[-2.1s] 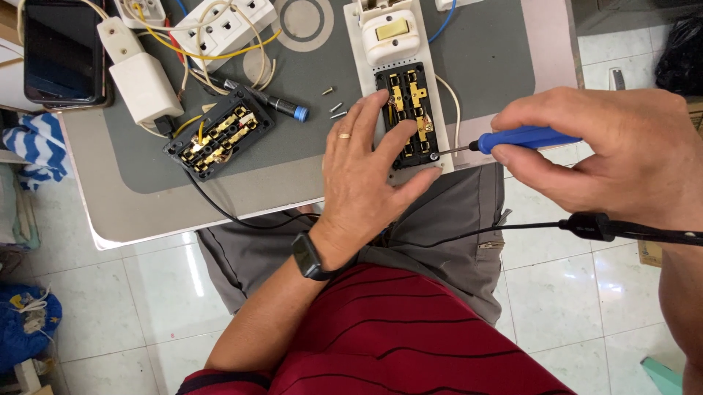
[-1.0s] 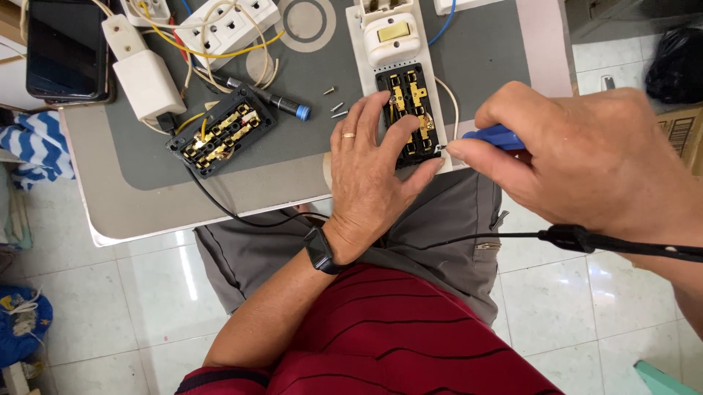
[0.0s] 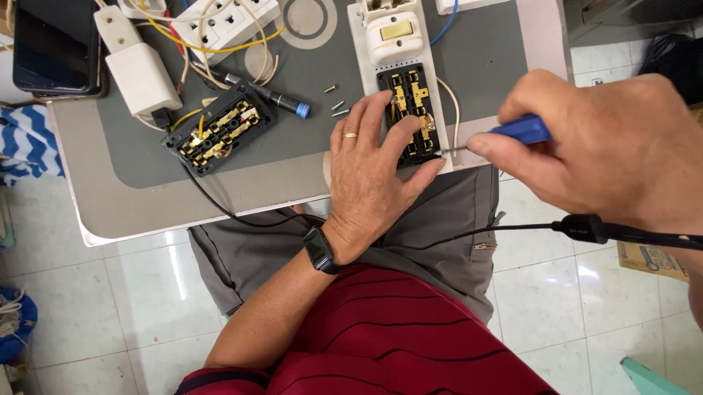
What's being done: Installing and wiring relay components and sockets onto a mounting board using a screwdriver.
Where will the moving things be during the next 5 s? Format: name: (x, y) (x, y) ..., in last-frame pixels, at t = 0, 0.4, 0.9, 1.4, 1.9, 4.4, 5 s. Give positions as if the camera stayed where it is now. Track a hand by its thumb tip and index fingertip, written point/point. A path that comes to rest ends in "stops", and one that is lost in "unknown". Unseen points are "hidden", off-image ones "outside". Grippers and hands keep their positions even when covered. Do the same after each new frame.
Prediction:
blue-handled screwdriver: (507, 134) (510, 142) (507, 141) (504, 152) (514, 137) hidden hidden
white mounting board with switch and black socket: (402, 83) (402, 85) (403, 85) (404, 85) (402, 85) (423, 108) (426, 109)
left hand: (438, 157)/(417, 125) (440, 159)/(419, 126) (440, 160)/(419, 127) (430, 163)/(420, 128) (425, 166)/(418, 129) (425, 169)/(442, 115) (428, 175)/(443, 112)
right hand: (479, 146)/(527, 117) (484, 144)/(560, 137) (490, 162)/(518, 103) (493, 165)/(513, 140) (482, 147)/(570, 126) unknown

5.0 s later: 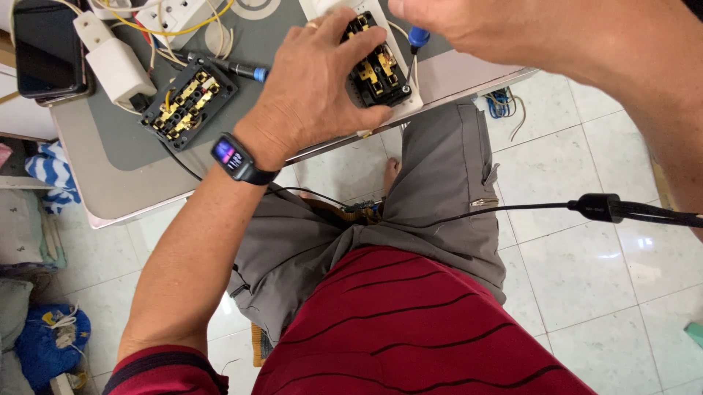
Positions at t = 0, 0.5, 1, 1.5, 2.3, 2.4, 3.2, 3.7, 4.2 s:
blue-handled screwdriver: hidden (432, 35) (432, 47) (447, 55) (422, 24) (415, 44) (435, 69) (451, 61) (433, 59)
left hand: (385, 107)/(381, 33) (382, 113)/(387, 38) (388, 110)/(381, 41) (390, 118)/(358, 28) (391, 120)/(359, 32) (390, 119)/(358, 33) (384, 124)/(352, 29) (374, 108)/(379, 72) (384, 109)/(383, 72)

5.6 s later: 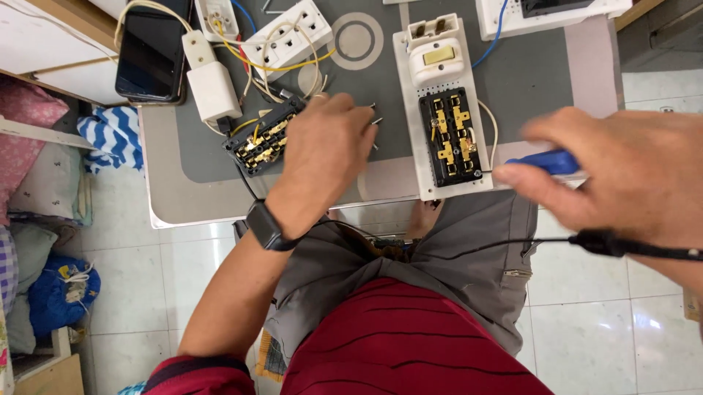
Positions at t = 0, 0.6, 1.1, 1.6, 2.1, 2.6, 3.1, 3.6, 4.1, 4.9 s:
blue-handled screwdriver: (533, 165) (580, 138) (589, 100) (586, 93) (508, 68) (497, 76) (496, 73) (489, 58) (470, 67) (438, 60)
small silver screw: (375, 146) (405, 118) (439, 86) (438, 91) (436, 96) (435, 95) (436, 94) (441, 89) (438, 89) hidden
left hand: (368, 124)/(355, 136) (367, 154)/(363, 160) (425, 91)/(430, 102) (419, 114)/(420, 84) (421, 116)/(428, 86) (417, 111)/(428, 88) (425, 126)/(429, 90) (457, 195)/(434, 79) (451, 185)/(432, 79) (451, 184)/(427, 78)
right hand: (502, 177)/(540, 138) (548, 128)/(580, 120) (651, 75)/(614, 102) (629, 58)/(645, 44) (520, 28)/(533, 8) (509, 41)/(520, 28) (502, 34)/(512, 40) (462, 47)/(480, 52) (469, 74)/(462, 45) (433, 59)/(411, 7)

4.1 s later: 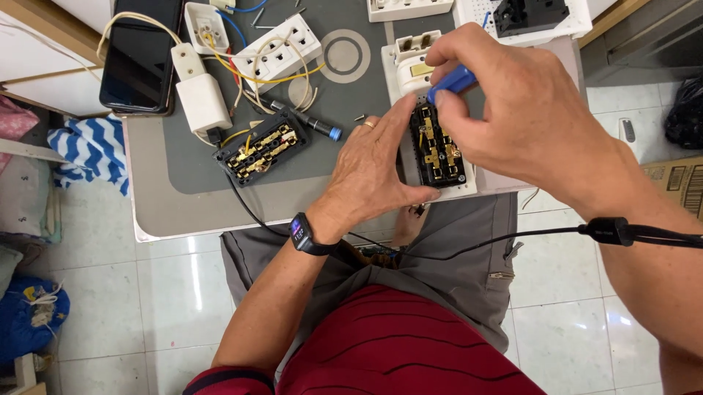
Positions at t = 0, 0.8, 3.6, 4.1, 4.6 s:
blue-handled screwdriver: (448, 86) (419, 79) (430, 72) (451, 78) (445, 81)
right hand: (447, 92)/(440, 66) (414, 78)/(393, 31) (423, 83)/(455, 55) (419, 84)/(492, 60) (443, 88)/(468, 52)

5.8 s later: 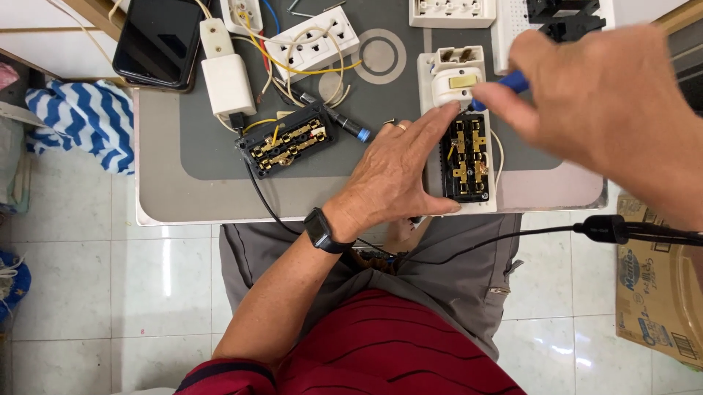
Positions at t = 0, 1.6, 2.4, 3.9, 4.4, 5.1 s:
blue-handled screwdriver: (500, 90) (496, 76) (585, 168) (534, 199) (531, 208) (536, 196)
right hand: (474, 91)/(550, 78) (466, 81)/(505, 49) (578, 145)/(601, 158) (528, 206)/(540, 189) (534, 220)/(528, 204) (529, 216)/(536, 160)

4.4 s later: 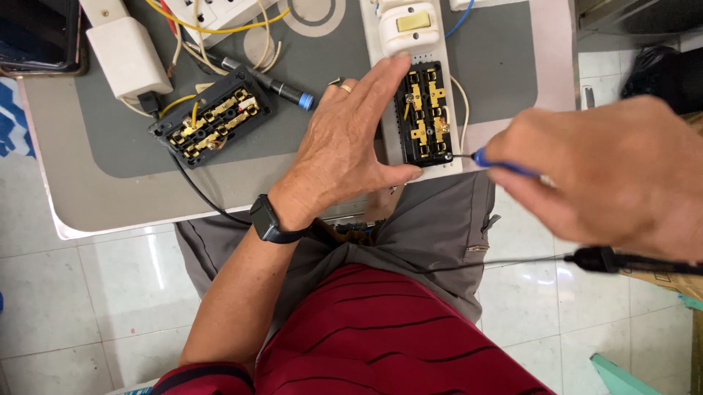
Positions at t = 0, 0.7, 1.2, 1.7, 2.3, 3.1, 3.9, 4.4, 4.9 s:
blue-handled screwdriver: (497, 163) (498, 151) (510, 148) (508, 38) (487, 7) (543, 67) (537, 83) (554, 53) (541, 57)
white mounting board with switch and black socket: (416, 83) (415, 83) (415, 81) (415, 108) (417, 103) (425, 74) (430, 90) (424, 65) (424, 65)
small silver screw: (448, 156) (450, 156) (450, 157) (476, 152) stops
left hand: (417, 174)/(403, 60) (419, 169)/(406, 61) (418, 169)/(407, 61) (415, 190)/(394, 71) (396, 72)/(402, 20) (379, 124)/(374, 95) (428, 171)/(413, 145) (477, 273)/(448, 269) (609, 232)/(597, 231)
right hand: (500, 177)/(494, 159) (493, 174)/(497, 108) (492, 158)/(533, 170) (516, 13)/(531, 15) (477, 9)/outside (574, 47)/(586, 39) (564, 66)/(573, 62) (581, 62)/(584, 58) (570, 69)/(572, 60)

